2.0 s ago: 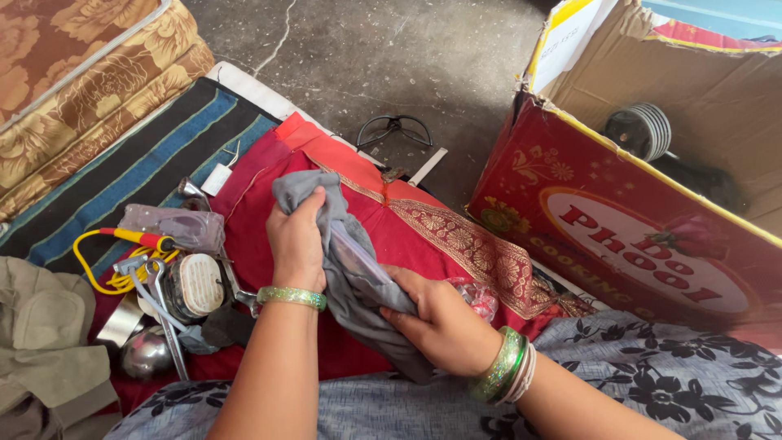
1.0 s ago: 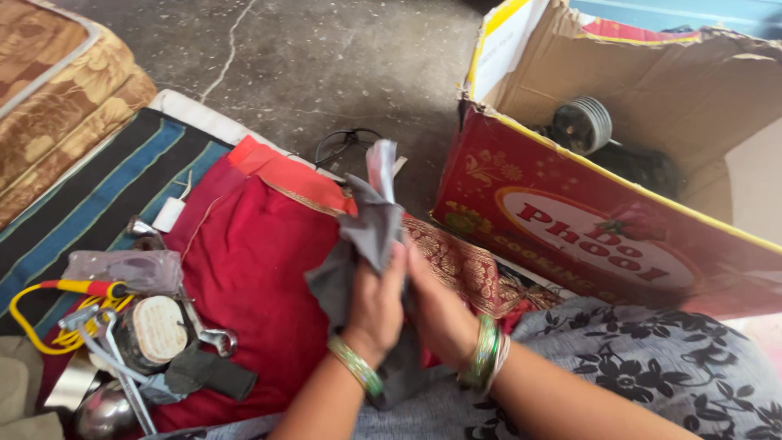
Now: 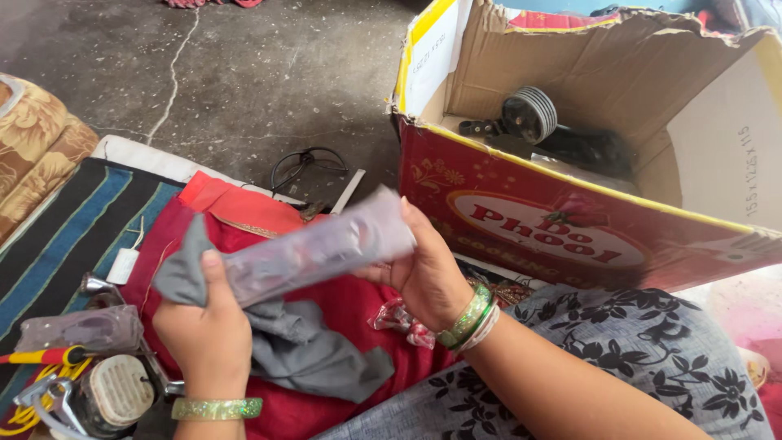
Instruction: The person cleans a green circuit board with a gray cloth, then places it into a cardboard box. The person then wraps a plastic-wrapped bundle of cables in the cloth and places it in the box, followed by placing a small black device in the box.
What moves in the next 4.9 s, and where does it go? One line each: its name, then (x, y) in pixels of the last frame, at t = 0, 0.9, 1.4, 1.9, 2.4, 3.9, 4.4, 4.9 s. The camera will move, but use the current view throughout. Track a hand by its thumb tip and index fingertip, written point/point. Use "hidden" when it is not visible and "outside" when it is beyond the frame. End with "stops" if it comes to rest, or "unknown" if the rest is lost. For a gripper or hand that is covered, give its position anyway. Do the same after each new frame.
gray cloth: (287, 336) (311, 275) (279, 300) (277, 274) (334, 275) (347, 278) (364, 377) (366, 384)
cable in long plastic packet: (318, 251) (275, 247) (330, 279) (337, 283) (234, 273) (278, 241) (386, 261) (387, 260)
left hand: (212, 254)/(213, 257) (385, 297)/(361, 253) (278, 252)/(258, 229) (298, 268)/(261, 240) (383, 299)/(342, 250) (314, 252)/(318, 248) (393, 274)/(400, 280) (393, 309)/(393, 313)
right hand: (407, 201)/(370, 201) (373, 264)/(346, 243) (374, 258)/(338, 249) (368, 261)/(334, 256) (370, 268)/(349, 257) (355, 332)/(304, 292) (370, 224)/(358, 228) (380, 218)/(361, 219)

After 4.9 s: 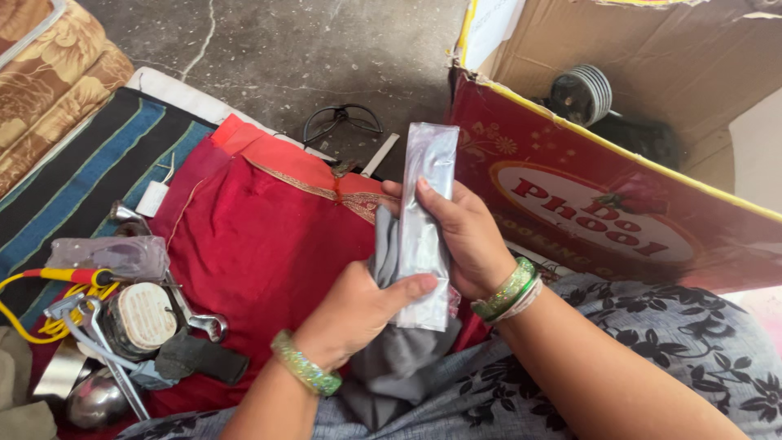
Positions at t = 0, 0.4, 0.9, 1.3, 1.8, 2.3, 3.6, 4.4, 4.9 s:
gray cloth: (393, 348) (348, 306) (364, 224) (370, 254) (376, 239) (359, 225) (394, 313) (393, 242) (330, 299)
cable in long plastic packet: (426, 226) (450, 185) (412, 200) (424, 194) (413, 197) (403, 199) (456, 195) (419, 216) (396, 229)
left hand: (429, 277)/(425, 282) (341, 218)/(338, 240) (384, 234)/(363, 204) (435, 258)/(390, 206) (406, 250)/(360, 215) (389, 242)/(359, 205) (385, 231)/(385, 234) (394, 234)/(382, 220) (281, 209)/(255, 225)
right hand: (425, 181)/(402, 182) (451, 163)/(448, 147) (402, 215)/(352, 216) (409, 194)/(354, 216) (410, 204)/(358, 225) (412, 216)/(364, 215) (518, 147)/(438, 139) (380, 306)/(363, 281) (388, 267)/(388, 261)

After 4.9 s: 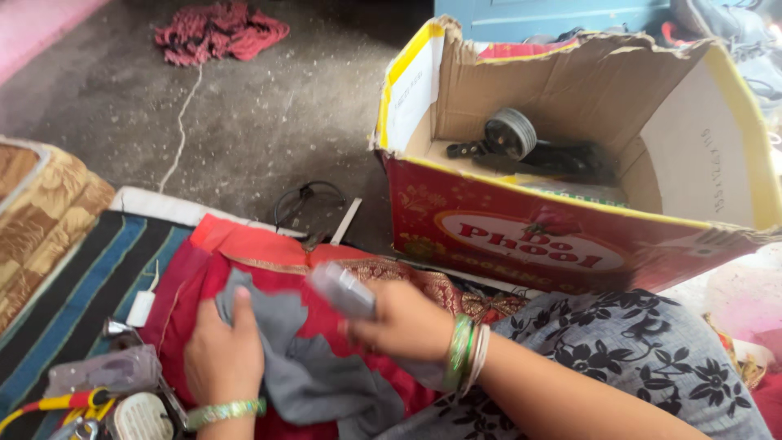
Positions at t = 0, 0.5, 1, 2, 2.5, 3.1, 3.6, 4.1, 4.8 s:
gray cloth: (312, 367) hidden hidden hidden (290, 344) (290, 344) (290, 344) (294, 350) outside
cable in long plastic packet: (348, 293) (444, 197) (580, 118) hidden hidden hidden hidden hidden hidden
black eyeglasses: (309, 198) (309, 198) (309, 198) (309, 198) (309, 198) (309, 198) (316, 201) (357, 301) (327, 395)
left hand: (247, 294)/(227, 313) (407, 261)/(392, 220) (483, 136)/(483, 123) (531, 141)/(535, 125) (266, 325)/(220, 303) (266, 329)/(230, 313) (274, 325)/(233, 305) (205, 315)/(205, 311) (270, 423)/(291, 399)
right hand: (346, 331)/(348, 323) (513, 135)/(456, 136) (608, 104)/(663, 61) (656, 115)/(651, 101) (374, 245)/(370, 220) (287, 255)/(287, 249) (273, 219)/(288, 213) (388, 327)/(376, 331) outside

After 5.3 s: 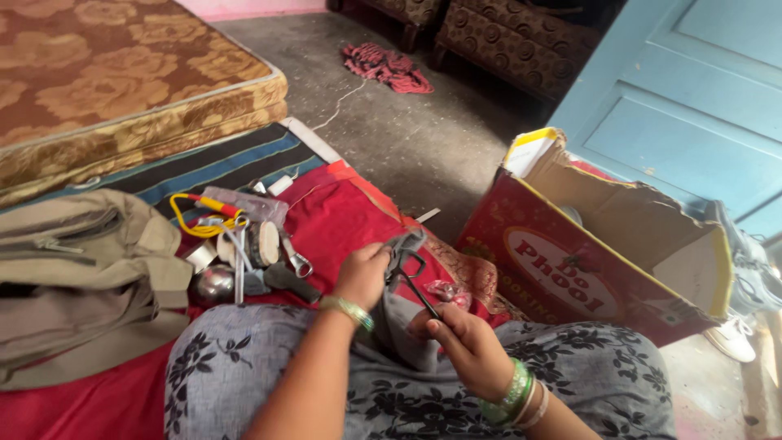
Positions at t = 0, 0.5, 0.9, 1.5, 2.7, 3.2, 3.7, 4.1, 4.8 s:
gray cloth: (397, 312) (387, 312) (401, 325) (424, 330) (443, 357) (391, 328) (399, 311) (421, 312) (413, 307)
black eyeglasses: (409, 269) (401, 261) (415, 262) (443, 286) (457, 258) (466, 266) (470, 276) (449, 285) (460, 289)
left hand: (386, 251)/(393, 251) (351, 239)/(377, 246) (408, 266)/(415, 260) (422, 281)/(434, 278) (467, 321)/(476, 314) (458, 332)/(457, 337) (467, 333)/(477, 335) (417, 286)/(444, 272) (417, 277)/(410, 264)
right hand: (435, 325)/(421, 329) (433, 312)/(418, 325) (451, 303)/(440, 311) (446, 320)/(456, 255) (465, 279)/(472, 242) (471, 278)/(482, 241) (472, 283)/(472, 261) (480, 293)/(473, 276) (488, 275)/(474, 269)

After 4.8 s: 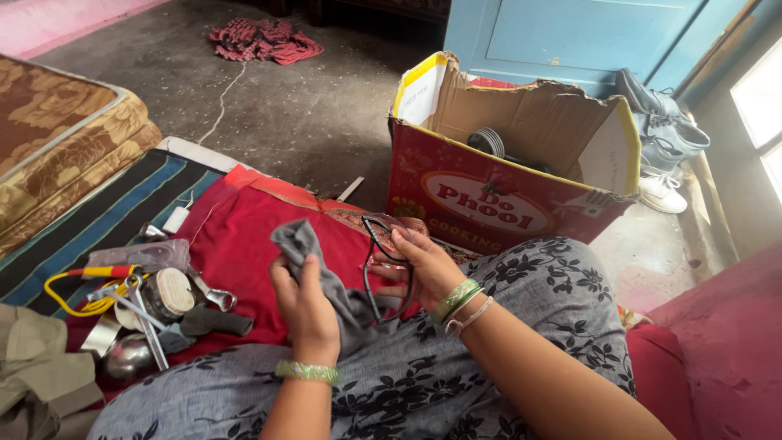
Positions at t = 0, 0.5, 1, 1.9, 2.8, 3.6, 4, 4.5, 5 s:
gray cloth: (336, 293) (396, 260) (492, 201) (456, 149) (198, 282) (151, 303) (146, 293) (286, 270) (291, 261)
black eyeglasses: (385, 257) (457, 156) (520, 132) hidden hidden hidden hidden hidden hidden
cable bundle in crinkled plastic packet: (139, 257) hidden hidden hidden hidden (150, 255) (257, 197) (317, 197) (342, 203)
left hand: (324, 264)/(316, 252) (374, 203)/(360, 199) (507, 143)/(494, 141) (517, 129)/(505, 129) (99, 237)/(99, 242) (11, 304)/(22, 301) (53, 249)/(61, 249) (365, 240)/(357, 213) (360, 237)/(360, 223)
right hand: (399, 237)/(389, 233) (458, 153)/(454, 145) (532, 144)/(529, 113) (537, 190)/(535, 176) (290, 208)/(279, 188) (196, 240)/(203, 229) (317, 235)/(317, 228) (345, 259)/(337, 239) (357, 267)/(356, 264)

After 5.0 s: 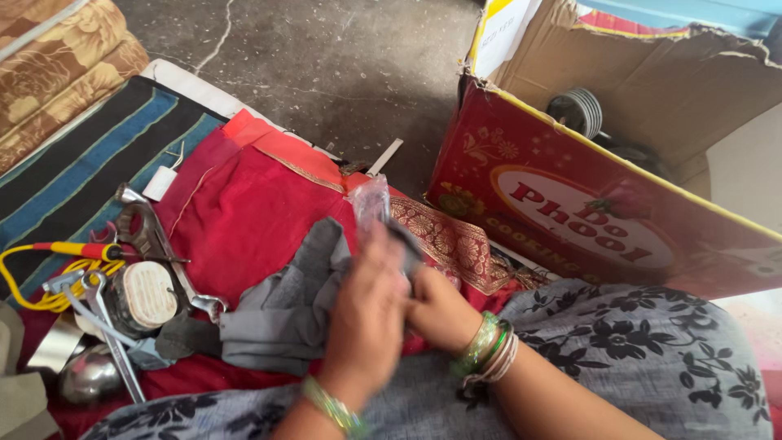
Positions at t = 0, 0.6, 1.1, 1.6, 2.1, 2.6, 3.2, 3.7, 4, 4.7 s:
gray cloth: (287, 312) (281, 304) (281, 314) (286, 282) (285, 315) (295, 279) (285, 335) (245, 405) (283, 379) (297, 309)
cable bundle in crinkled plastic packet: (373, 214) (336, 215) (328, 223) (351, 228) (370, 227) (381, 281) (377, 240) (393, 286) (371, 295) (269, 249)
left hand: (398, 279)/(399, 250) (398, 265)/(401, 235) (392, 270)/(388, 237) (222, 198)/(225, 191) (396, 270)/(395, 239) (378, 196)/(362, 166) (391, 294)/(381, 257) (360, 312)/(344, 289) (299, 280)/(281, 282) (444, 290)/(439, 242)
right hand: (386, 300)/(384, 291) (369, 298)/(356, 268) (373, 298)/(359, 278) (369, 296)/(361, 229) (389, 300)/(390, 261) (395, 303)/(391, 260) (394, 298)/(392, 259) (430, 282)/(446, 229) (427, 290)/(406, 248) (386, 288)/(384, 266)

